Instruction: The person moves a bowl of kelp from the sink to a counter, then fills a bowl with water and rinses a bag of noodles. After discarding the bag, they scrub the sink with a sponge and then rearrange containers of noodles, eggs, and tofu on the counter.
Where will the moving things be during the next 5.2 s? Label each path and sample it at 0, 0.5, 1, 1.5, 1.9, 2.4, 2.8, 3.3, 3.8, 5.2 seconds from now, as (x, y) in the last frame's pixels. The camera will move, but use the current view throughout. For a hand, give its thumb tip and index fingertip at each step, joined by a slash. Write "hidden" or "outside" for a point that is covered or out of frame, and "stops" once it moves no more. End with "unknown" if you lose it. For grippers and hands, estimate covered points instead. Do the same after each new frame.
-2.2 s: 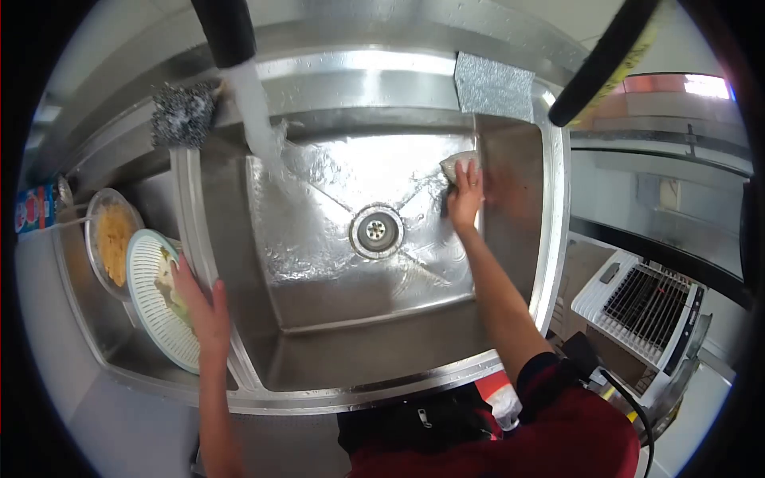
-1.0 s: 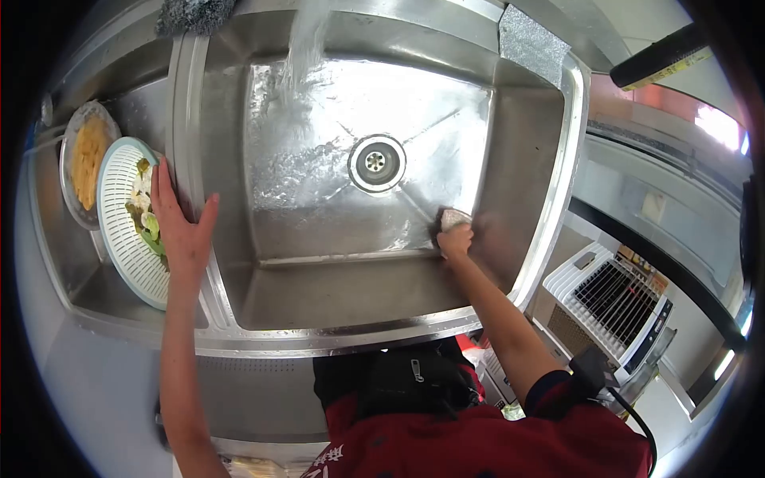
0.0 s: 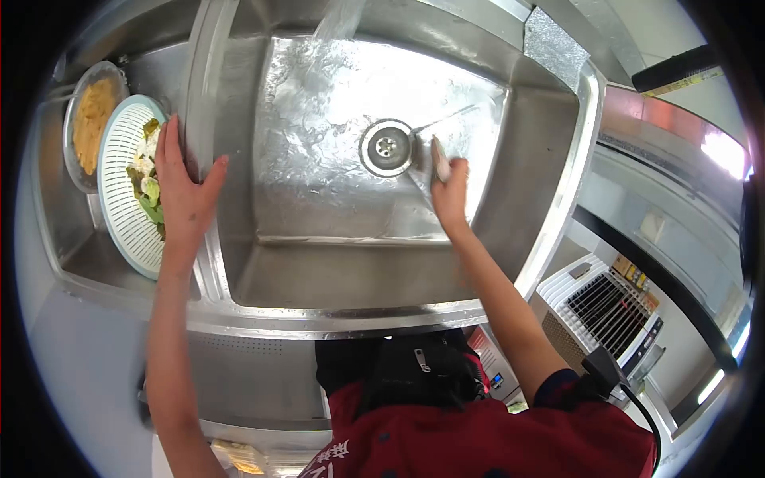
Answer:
pink and white sponge: (440, 160) (444, 135) (448, 245) (469, 103) (354, 87) (271, 221) (376, 147) (370, 176) (419, 209) (196, 4)
right hand: (438, 181)/(451, 164) (466, 145)/(446, 127) (467, 241)/(461, 233) (462, 122)/(470, 96) (375, 104)/(357, 79) (288, 235)/(264, 233) (382, 171)/(370, 175) (385, 199)/(372, 203) (412, 202)/(436, 194) (126, 17)/outside

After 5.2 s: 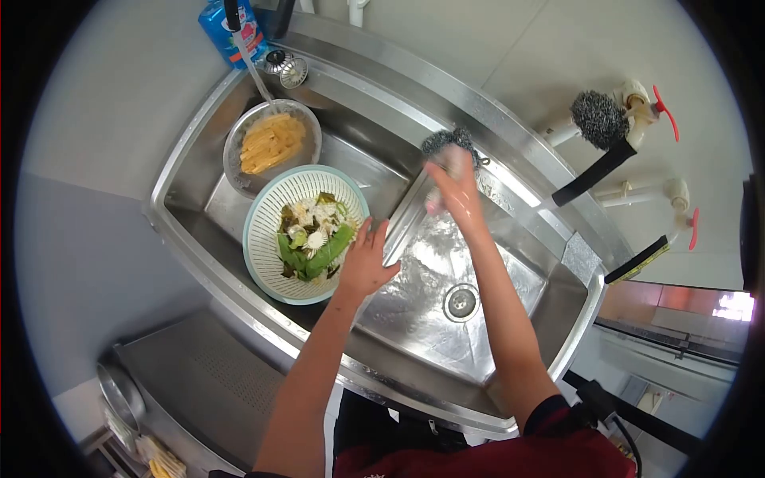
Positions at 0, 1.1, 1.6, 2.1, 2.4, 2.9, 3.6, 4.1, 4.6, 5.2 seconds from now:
pink and white sponge: (443, 177) (382, 123) stops
clear tray of white rice cakes: hidden hidden (118, 426) (118, 426) (118, 426) (118, 426) (118, 426) (110, 439) hidden (105, 458)
clear tray of green vegetable strips: hidden hidden hidden (121, 426) (121, 426) (121, 426) (121, 426) (122, 425) (114, 430) (105, 410)
left hand: (397, 262)/(384, 222) (491, 249)/(499, 251) (278, 399)/(288, 396) outside outside outside (119, 442)/(121, 442) (119, 465)/(120, 464) unknown
right hand: (434, 164)/(444, 156) (499, 184)/(489, 187) (494, 272)/(483, 268) (355, 309)/(361, 302) (209, 355)/(214, 349) (126, 365)/(130, 363) (110, 427)/(113, 427) (119, 430)/(121, 428) (111, 433)/(112, 431) (98, 408)/(99, 405)

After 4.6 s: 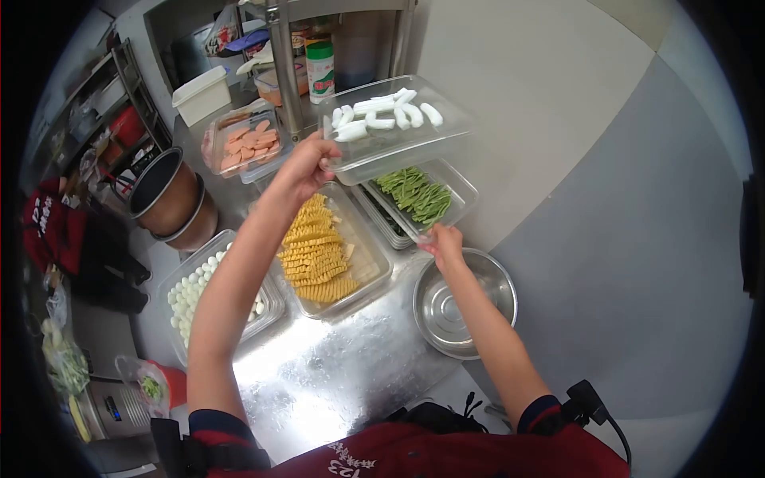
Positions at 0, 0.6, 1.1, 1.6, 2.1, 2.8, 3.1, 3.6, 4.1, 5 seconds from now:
clear tray of white rice cakes: (388, 123) (387, 121) (378, 178) hidden hidden hidden hidden hidden hidden hidden
clear tray of green vegetable strips: (415, 196) (484, 293) (556, 405) outside outside outside stops
left hand: (337, 151)/(342, 136) (358, 138)/(361, 138) (372, 199)/(370, 198) unknown
right hand: (435, 227)/(434, 229) (518, 348)/(516, 344) (549, 458)/(551, 452) unknown

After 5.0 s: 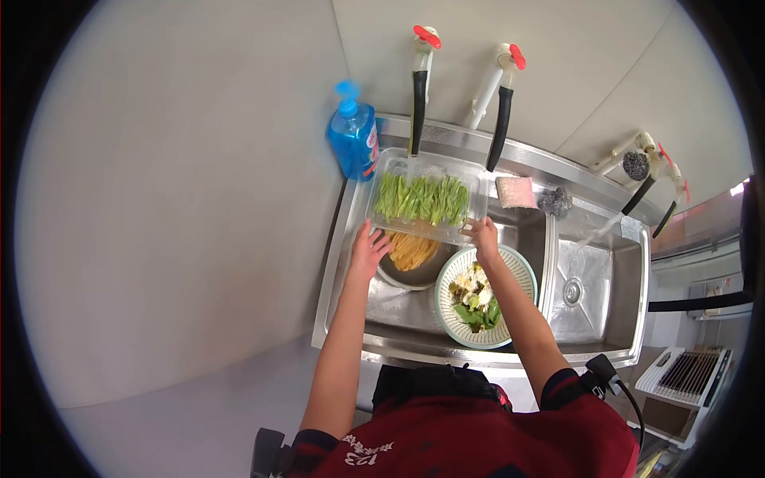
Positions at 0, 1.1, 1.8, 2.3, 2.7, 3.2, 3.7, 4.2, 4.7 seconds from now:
clear tray of green vegetable strips: (427, 197) (424, 195) (423, 196) (426, 198) (421, 210) (376, 278) (343, 311) stops
left hand: (368, 225)/(370, 225) (382, 222)/(370, 212) (382, 224)/(371, 213) (385, 228)/(373, 218) (385, 252)/(373, 243) (383, 342)/(366, 330) (362, 366)/(357, 361) (358, 363)/(354, 357) (360, 369)/(331, 366)
right hand: (474, 223)/(472, 220) (472, 223)/(471, 216) (471, 221)/(469, 216) (474, 227)/(472, 218) (476, 228)/(476, 223) (427, 258)/(422, 254) (369, 271)/(371, 268) (347, 329)/(327, 303) (334, 329)/(325, 297)

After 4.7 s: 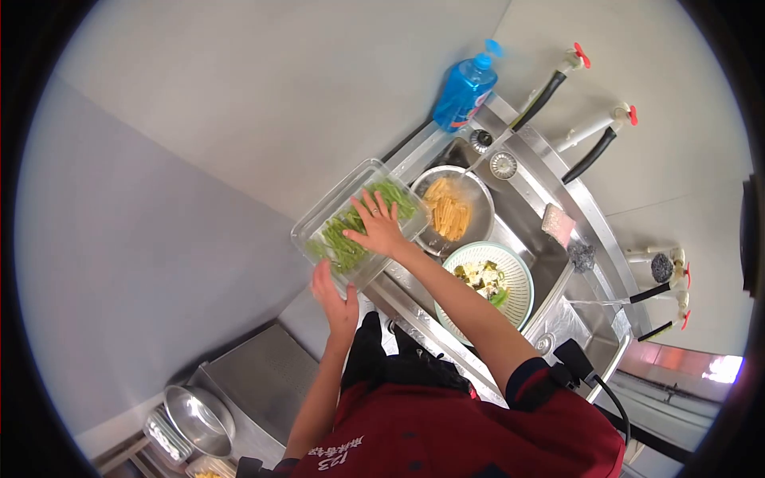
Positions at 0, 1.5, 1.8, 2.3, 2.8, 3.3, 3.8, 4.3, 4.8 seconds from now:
left hand: (352, 283)/(327, 263) (439, 206)/(430, 208) (430, 207)/(432, 214) (430, 210)/(430, 216) (433, 267)/(428, 278) (444, 293)/(435, 311) unknown
right hand: (350, 232)/(360, 198) (453, 210)/(455, 213) (457, 208)/(454, 208) (465, 207)/(465, 205) (532, 298)/(523, 303) (672, 344)/(667, 332) unknown

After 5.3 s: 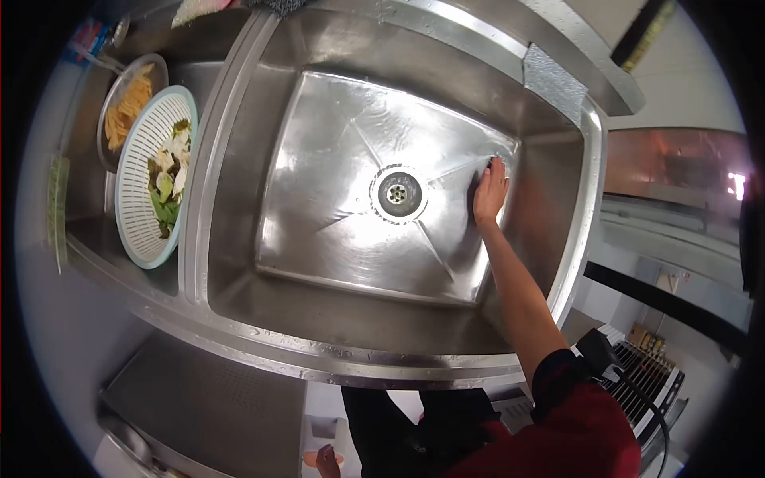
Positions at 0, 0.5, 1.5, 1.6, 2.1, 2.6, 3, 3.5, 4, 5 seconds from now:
left hand: (329, 449)/(326, 445) (335, 434)/(338, 429) (349, 441)/(351, 435) (348, 439)/(350, 433) (350, 438)/(354, 432) (350, 460)/(353, 453) outside outside outside outside
right hand: (483, 173)/(493, 160) (432, 191)/(431, 170) (404, 193)/(406, 170) (362, 220)/(362, 190) (330, 228)/(332, 194) unknown

